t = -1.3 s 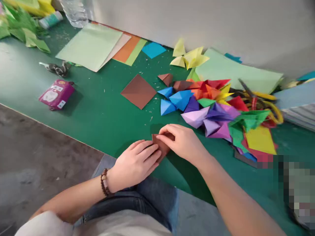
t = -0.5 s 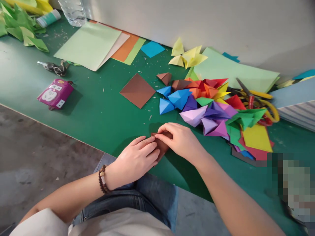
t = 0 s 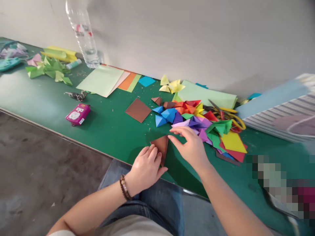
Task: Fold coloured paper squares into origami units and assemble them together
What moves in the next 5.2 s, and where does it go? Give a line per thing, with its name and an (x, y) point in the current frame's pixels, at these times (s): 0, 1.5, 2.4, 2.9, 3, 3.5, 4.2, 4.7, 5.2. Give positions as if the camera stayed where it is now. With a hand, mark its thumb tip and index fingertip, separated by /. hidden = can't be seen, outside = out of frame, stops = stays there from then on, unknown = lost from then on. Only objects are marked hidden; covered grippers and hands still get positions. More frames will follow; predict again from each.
brown paper square: (161, 147) (159, 141) (161, 140) (164, 144) (163, 144) (165, 143) (167, 143) stops
left hand: (168, 170)/(161, 155) (164, 179)/(161, 148) (166, 181)/(161, 147) (165, 155)/(162, 149) (164, 156)/(163, 149) (164, 156)/(162, 148) (165, 155)/(163, 148) stops
right hand: (170, 136)/(169, 132) (165, 132)/(164, 133) (165, 125)/(161, 122) (165, 130)/(161, 131) (165, 131)/(162, 133) (167, 138)/(163, 140) (170, 152)/(167, 155) (171, 156)/(169, 158) (171, 158)/(168, 160)

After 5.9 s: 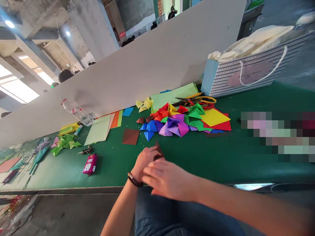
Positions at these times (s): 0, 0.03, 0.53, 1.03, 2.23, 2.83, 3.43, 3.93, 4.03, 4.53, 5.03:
brown paper square: (158, 151) (159, 150) (157, 148) (157, 148) (157, 157) (158, 153) (161, 156) (161, 157) (162, 158) (163, 154) (160, 152)
left hand: (163, 159)/(163, 158) (164, 158)/(164, 157) (173, 160)/(175, 162) (151, 162)/(154, 160) (153, 155)/(153, 155) (153, 150)/(157, 146) (157, 152)/(156, 149) (156, 151)/(157, 152) (156, 151)/(156, 151) (157, 151)/(157, 144) (156, 149)/(154, 144)
right hand: (151, 191)/(144, 179) (147, 198)/(138, 184) (128, 176)/(122, 177) (154, 177)/(148, 168) (160, 151)/(162, 152) (163, 152)/(157, 148) (163, 154)/(157, 149) (163, 154)/(158, 151) (163, 154)/(158, 151) (162, 148)/(158, 144) (162, 147)/(158, 145)

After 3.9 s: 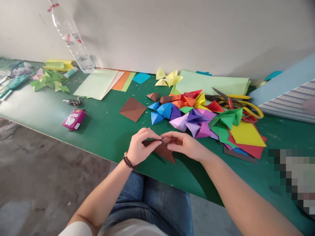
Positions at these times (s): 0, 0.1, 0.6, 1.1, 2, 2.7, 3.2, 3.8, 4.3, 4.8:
brown paper square: (163, 150) (164, 151) (165, 145) (164, 143) (164, 136) (176, 132) (167, 141) (166, 151) (159, 146) (153, 145)
left hand: (161, 141)/(161, 141) (160, 140)/(160, 140) (159, 139)/(163, 132) (159, 136)/(159, 130) (161, 132)/(161, 127) (170, 128)/(171, 123) (161, 136)/(164, 133) (160, 147)/(168, 146) (152, 158)/(154, 154) (157, 163)/(153, 157)
right hand: (166, 146)/(159, 139) (166, 146)/(159, 139) (167, 139)/(162, 132) (169, 138)/(164, 132) (156, 153)/(158, 147) (158, 156)/(154, 157) (172, 137)/(168, 136) (167, 152)/(164, 146) (171, 137)/(162, 134) (168, 144)/(160, 143)

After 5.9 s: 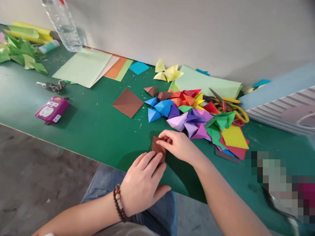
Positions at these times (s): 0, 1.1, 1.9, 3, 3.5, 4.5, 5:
left hand: (170, 187)/(167, 163) (163, 188)/(163, 166) (171, 179)/(165, 156) (168, 179)/(164, 156) (166, 178)/(162, 158) (150, 159)/(160, 153) (149, 159)/(159, 154)
right hand: (157, 141)/(160, 142) (157, 141)/(160, 143) (158, 133)/(158, 134) (158, 132)/(156, 132) (158, 132)/(156, 132) (165, 145)/(169, 136) (160, 156)/(166, 155)

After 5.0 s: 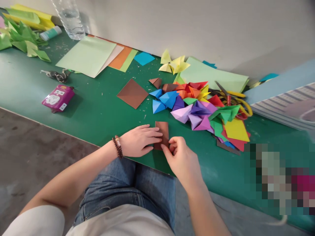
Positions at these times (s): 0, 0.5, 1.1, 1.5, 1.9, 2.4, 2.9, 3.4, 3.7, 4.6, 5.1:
right hand: (163, 145)/(169, 144) (165, 146)/(168, 141) (166, 146)/(166, 141) (167, 146)/(165, 141) (167, 145)/(165, 142) (167, 146)/(167, 141) (167, 136)/(171, 135) (169, 128)/(173, 130) (166, 129)/(170, 130) (168, 124)/(169, 122) (165, 128)/(165, 130)

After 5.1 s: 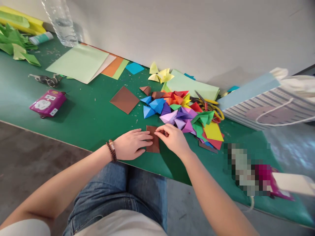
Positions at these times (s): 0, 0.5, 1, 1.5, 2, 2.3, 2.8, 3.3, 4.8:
brown paper square: (153, 139) (153, 138) (153, 139) (154, 141) (154, 140) (154, 140) (154, 141) (155, 141) (163, 132)
left hand: (145, 150)/(154, 146) (146, 149)/(154, 146) (146, 149)/(154, 145) (155, 153)/(155, 148) (155, 152)/(158, 149) (154, 152)/(158, 149) (154, 153)/(158, 149) (154, 153)/(158, 149) (152, 138)/(154, 146)
right hand: (156, 132)/(156, 134) (158, 142)/(158, 144) (159, 152)/(160, 155) (163, 148)/(163, 148) (162, 145)/(165, 147) (161, 141)/(164, 143) (159, 130)/(161, 132) (159, 134)/(160, 131) (175, 122)/(170, 125)

